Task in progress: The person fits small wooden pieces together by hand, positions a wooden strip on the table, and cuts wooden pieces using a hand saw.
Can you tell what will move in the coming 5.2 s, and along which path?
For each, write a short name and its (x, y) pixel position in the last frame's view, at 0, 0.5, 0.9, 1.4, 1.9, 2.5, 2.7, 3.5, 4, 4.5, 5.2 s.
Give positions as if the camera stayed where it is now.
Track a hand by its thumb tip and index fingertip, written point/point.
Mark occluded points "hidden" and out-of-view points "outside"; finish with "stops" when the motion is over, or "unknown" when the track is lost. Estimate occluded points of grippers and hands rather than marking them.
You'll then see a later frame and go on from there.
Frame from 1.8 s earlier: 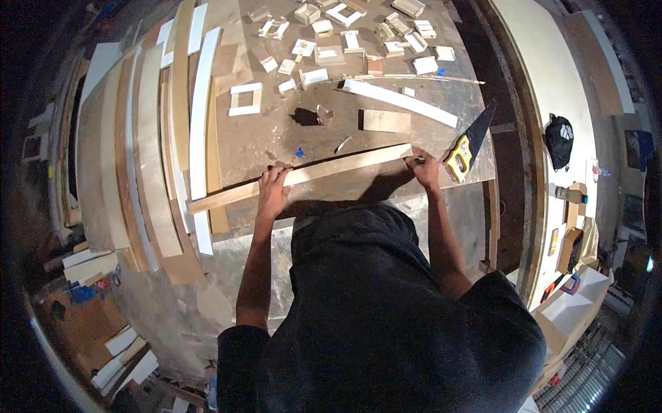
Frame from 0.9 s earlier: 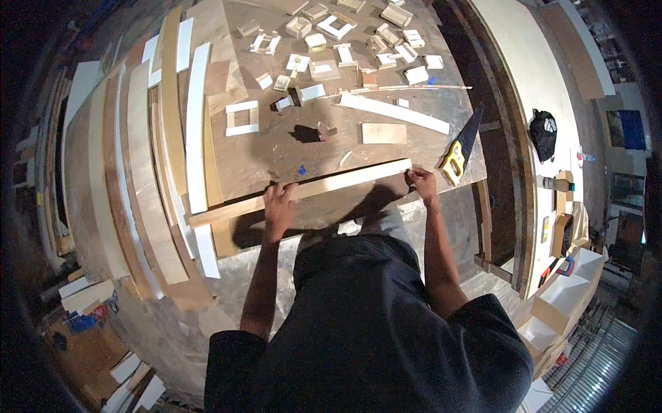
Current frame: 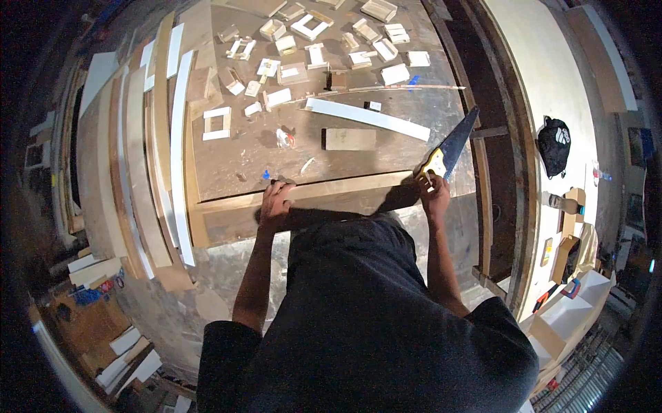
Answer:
long light wooden strip: (306, 191) (321, 188) (345, 186) (347, 185) (362, 182) (428, 172) (435, 172) (439, 174) (446, 172) (455, 170) (446, 173)
hand saw with yellow handle: (446, 152) (452, 149) (464, 153) (464, 158) (501, 172) (497, 152) (502, 151) (499, 151) (528, 164) (529, 167) (540, 161)
left hand: (291, 203)/(292, 186) (311, 199)/(311, 181) (342, 197)/(340, 180) (358, 194)/(357, 176) (387, 187)/(387, 171) (437, 179)/(440, 164) (441, 180)/(443, 165) (478, 166)/(473, 153) (477, 152)/(472, 152) (483, 172)/(477, 157) (473, 173)/(472, 161)
right hand: (424, 184)/(429, 178) (426, 183)/(430, 176) (450, 184)/(459, 182) (449, 190)/(455, 190) (496, 194)/(490, 200) (491, 164)/(492, 165) (496, 161)/(495, 163) (495, 159)/(494, 162) (533, 177)/(527, 187) (532, 182)/(528, 190) (544, 186)/(536, 188)

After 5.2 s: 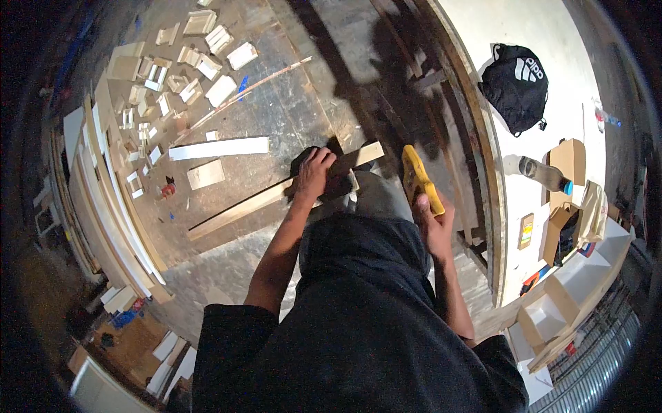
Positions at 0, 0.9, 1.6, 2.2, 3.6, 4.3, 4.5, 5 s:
hand saw with yellow handle: (408, 151) (358, 179) (353, 164) (352, 166) (355, 175) (348, 171) (362, 177) (369, 176)
left hand: (337, 172)/(332, 157) (327, 136)/(322, 135) (339, 148)/(329, 146) (335, 144)/(328, 141) (331, 139)/(322, 142) (324, 134)/(321, 140) stops
right hand: (420, 196)/(415, 196) (363, 224)/(372, 229) (361, 203)/(369, 215) (359, 206)/(372, 212) (366, 219)/(376, 216) (360, 215)/(366, 213) (380, 218)/(383, 220) (381, 222)/(396, 216)

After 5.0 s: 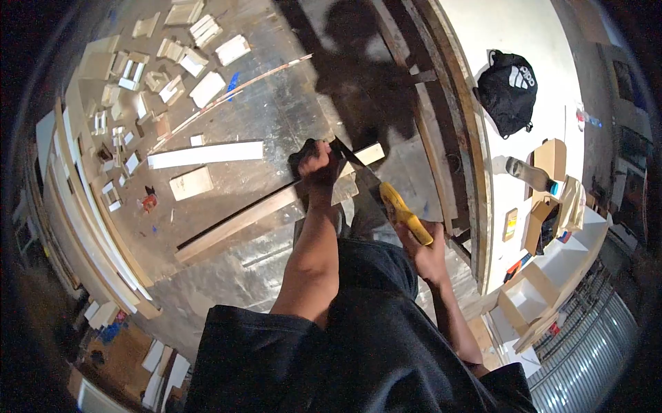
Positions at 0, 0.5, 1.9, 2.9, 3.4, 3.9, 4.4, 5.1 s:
hand saw with yellow handle: (382, 187) (378, 196) (382, 197) (371, 191) (376, 201) (373, 191) (378, 193) (378, 202)
right hand: (398, 234)/(408, 225) (392, 247)/(392, 248) (398, 243)/(403, 243) (377, 241)/(383, 242) (388, 249)/(390, 248) (386, 240)/(391, 238) (398, 241)/(410, 234) (386, 251)/(403, 249)

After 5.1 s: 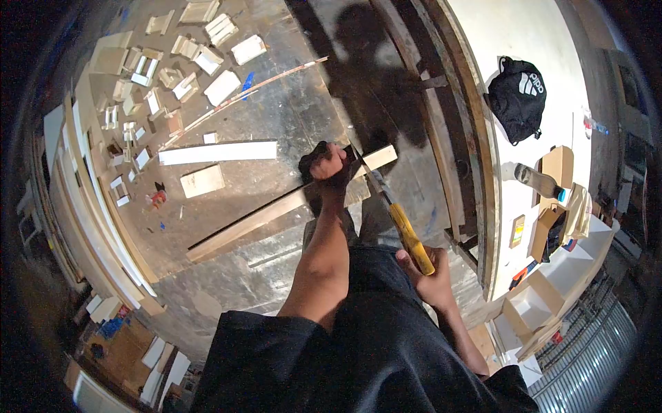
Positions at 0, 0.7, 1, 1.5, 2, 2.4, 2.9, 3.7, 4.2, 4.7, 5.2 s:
hand saw with yellow handle: (392, 203) (392, 203) (380, 190) (370, 176) (391, 201) (390, 203) (381, 184) (390, 196) (395, 202) (377, 178) (394, 202)
right hand: (399, 252)/(414, 251) (409, 252)/(413, 254) (387, 251)/(401, 241) (384, 229)/(398, 221) (396, 249)/(407, 240) (399, 252)/(415, 243) (394, 234)/(407, 233) (402, 251)/(403, 245) (402, 254)/(412, 251) (388, 230)/(397, 232) (402, 252)/(413, 250)

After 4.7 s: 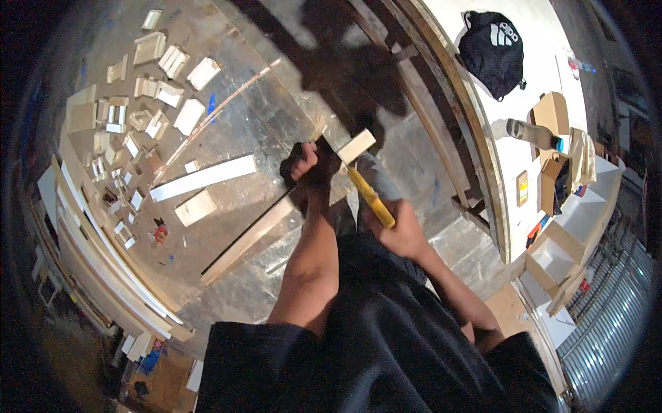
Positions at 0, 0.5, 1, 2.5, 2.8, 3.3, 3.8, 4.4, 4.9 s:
long light wooden strip: (286, 205) (285, 205) (287, 205) (291, 202) (293, 201) stops
hand saw with yellow handle: (351, 171) (373, 193) (373, 190) (365, 179) (365, 180) (375, 191) (367, 177) (379, 191) (388, 191)
right hand: (372, 222)/(383, 222) (389, 242)/(402, 237) (387, 244)/(396, 236) (384, 233)/(391, 232) (382, 234)/(388, 230) (393, 236)/(400, 237) (384, 223)/(394, 226) (396, 238)/(402, 239) (411, 242)/(416, 243)

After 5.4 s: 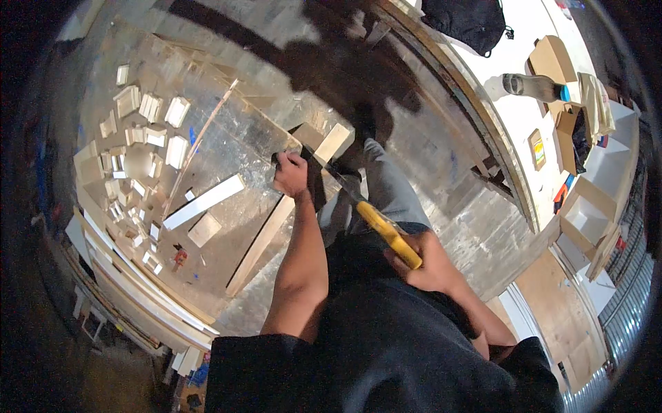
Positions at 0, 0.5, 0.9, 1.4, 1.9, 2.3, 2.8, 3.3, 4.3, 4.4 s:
hand saw with yellow handle: (360, 203) (333, 180) (343, 190) (342, 190) (348, 194) (351, 199) (338, 188) (331, 186) (346, 196) (369, 185)
right hand: (385, 257)/(388, 248) (363, 231)/(374, 228) (376, 240)/(384, 239) (369, 237)/(379, 234) (371, 241)/(381, 236) (373, 249)/(383, 246) (368, 238)/(376, 238) (361, 239)/(370, 236) (375, 258)/(389, 236) (399, 258)/(414, 237)

